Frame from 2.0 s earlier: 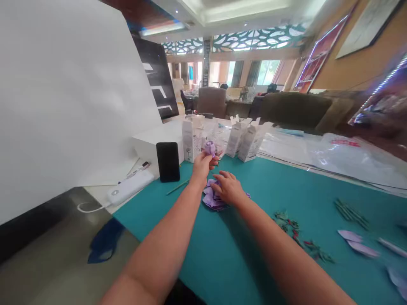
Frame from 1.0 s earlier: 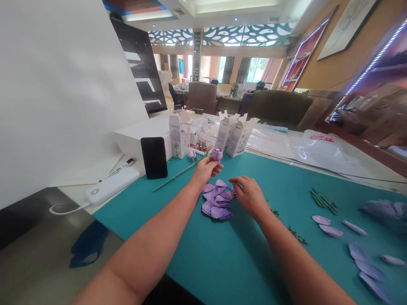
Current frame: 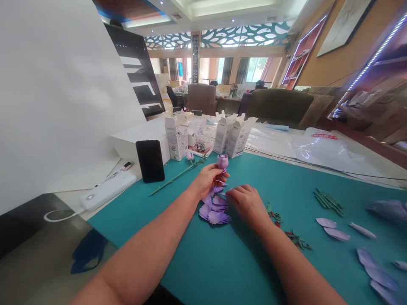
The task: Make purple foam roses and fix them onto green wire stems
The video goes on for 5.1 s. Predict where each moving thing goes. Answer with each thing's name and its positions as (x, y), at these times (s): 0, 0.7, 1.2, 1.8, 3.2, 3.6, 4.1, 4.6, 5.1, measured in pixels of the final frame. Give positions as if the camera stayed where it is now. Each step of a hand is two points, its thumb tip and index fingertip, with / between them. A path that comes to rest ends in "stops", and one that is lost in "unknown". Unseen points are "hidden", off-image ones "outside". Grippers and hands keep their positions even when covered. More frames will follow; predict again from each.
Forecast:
purple rose head: (223, 162) (226, 165) (227, 165) (228, 166) (228, 166) (219, 160) (223, 161) (222, 163) (227, 169)
purple petal: hidden (235, 182) (235, 182) (235, 182) (234, 181) (229, 174) (231, 177) (228, 179) (229, 187)
purple petal: hidden hidden hidden hidden hidden (219, 201) (219, 199) (234, 190) (245, 183)
left hand: (224, 171)/(226, 170) (229, 172)/(230, 171) (230, 174)/(230, 172) (231, 173)/(231, 172) (229, 175)/(231, 172) (221, 170)/(224, 166) (223, 172)/(227, 169) (224, 173)/(228, 169) (228, 177)/(232, 174)
right hand: (229, 197)/(225, 197) (239, 182)/(242, 189) (239, 182)/(243, 189) (238, 183)/(242, 189) (237, 183)/(239, 188) (225, 198)/(219, 197) (221, 202)/(217, 204) (233, 189)/(233, 193) (242, 183)/(247, 180)

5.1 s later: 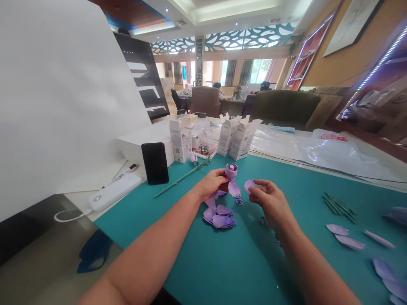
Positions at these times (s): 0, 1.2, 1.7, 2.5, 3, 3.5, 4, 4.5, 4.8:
purple rose head: (231, 172) (238, 180) (240, 181) (240, 183) (236, 177) (228, 171) (228, 172) (226, 172) (230, 176)
purple petal: (233, 190) (235, 197) (236, 197) (236, 197) (232, 194) (227, 186) (226, 187) (225, 187) (227, 190)
purple petal: (250, 186) (244, 193) (244, 192) (245, 192) (243, 189) (237, 180) (238, 182) (235, 180) (238, 185)
purple petal: hidden (220, 221) (220, 221) (220, 221) (220, 221) (220, 221) (222, 212) (233, 201) (250, 189)
left hand: (233, 180)/(236, 176) (238, 187)/(241, 187) (241, 185)/(243, 187) (242, 186)/(244, 187) (238, 183)/(239, 180) (230, 176)/(230, 173) (232, 176)/(233, 173) (232, 174)/(231, 171) (236, 177)/(235, 175)
right hand: (247, 186)/(253, 183) (245, 188)/(245, 192) (245, 188)/(245, 192) (246, 187)/(246, 190) (249, 181)/(251, 181) (220, 207)/(219, 207) (227, 207)/(223, 208) (235, 198)/(238, 198) (248, 188)/(250, 183)

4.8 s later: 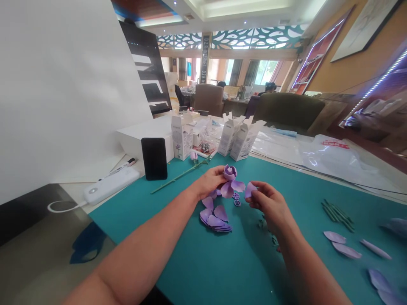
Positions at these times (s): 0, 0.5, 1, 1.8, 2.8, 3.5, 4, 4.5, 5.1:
purple petal: (250, 191) (250, 185) (247, 187) (248, 188) (244, 187) (245, 186) (247, 191) (241, 184) (242, 185)
right hand: (249, 189)/(250, 185) (252, 186)/(255, 187) (251, 185)/(253, 189) (250, 186)/(253, 191) (247, 187)/(250, 190) (234, 195)/(243, 182) (233, 194)/(244, 182) (250, 183)/(247, 192) (249, 184)/(244, 195)

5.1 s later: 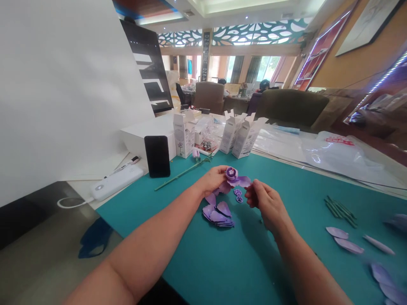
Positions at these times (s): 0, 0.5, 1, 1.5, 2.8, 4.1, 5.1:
purple rose head: (231, 176) (232, 176) (233, 179) (236, 185) (237, 188) (237, 190) (243, 176)
purple petal: (244, 181) (244, 182) (245, 185) (246, 194) hidden hidden hidden
purple petal: (223, 208) (223, 207) (255, 190) (258, 182) (251, 190) (250, 191) (248, 185)
left hand: (237, 176)/(237, 174) (237, 177)/(238, 173) (237, 178)/(240, 176) (242, 183)/(242, 182) (242, 186)/(244, 186) (242, 188)/(243, 189) (244, 180)/(244, 175)
right hand: (251, 180)/(246, 191) (225, 206)/(223, 208) (250, 188)/(249, 184) (259, 180)/(259, 181) (252, 185)/(255, 194) (251, 187)/(253, 195) (248, 183)/(251, 184)

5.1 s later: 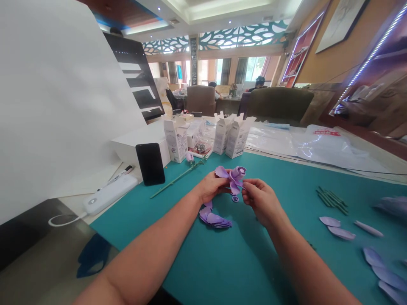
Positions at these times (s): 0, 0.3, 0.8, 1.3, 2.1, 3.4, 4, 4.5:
purple rose head: (235, 176) (235, 176) (234, 175) (224, 166) (226, 169) (234, 176) stops
purple petal: (240, 185) (240, 184) (239, 184) (233, 173) (235, 178) hidden hidden hidden
purple petal: hidden hidden hidden (218, 190) (235, 191) (244, 182) (243, 183) (242, 185)
left hand: (236, 180)/(237, 174) (236, 180)/(235, 178) (234, 180)/(233, 176) (224, 171)/(226, 167) (227, 175)/(229, 171) (232, 181)/(232, 177) stops
right hand: (240, 183)/(244, 183) (239, 182)/(243, 184) (240, 179)/(242, 183) (231, 198)/(221, 189) (238, 191)/(236, 180) (246, 180)/(250, 185) (244, 180)/(249, 186) (242, 181)/(248, 187)

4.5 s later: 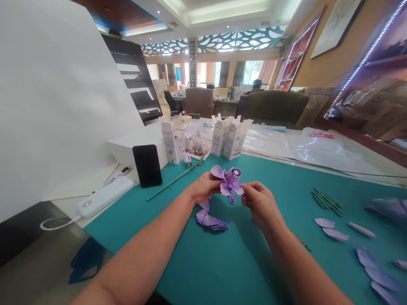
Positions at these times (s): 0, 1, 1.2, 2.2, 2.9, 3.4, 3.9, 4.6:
purple rose head: (231, 179) (229, 176) (229, 175) (221, 168) (222, 169) (225, 171) (226, 176) (231, 182)
purple petal: (238, 187) (240, 183) (240, 182) (234, 173) (235, 173) (238, 178) (239, 184) (243, 194)
purple petal: (204, 205) (204, 205) (204, 205) (204, 205) (215, 206) (219, 207) (231, 197) (246, 182)
left hand: (230, 184)/(227, 181) (227, 180)/(225, 179) (227, 180)/(226, 178) (221, 174)/(220, 172) (221, 175)/(220, 173) (222, 178)/(221, 175) (223, 181)/(223, 178) (227, 189)/(226, 186)
right hand: (239, 183)/(245, 189) (233, 185)/(240, 176) (235, 184)/(240, 176) (223, 196)/(219, 198) (227, 211)/(217, 210) (225, 211)/(216, 212) (236, 194)/(237, 198) (249, 178)/(247, 183)

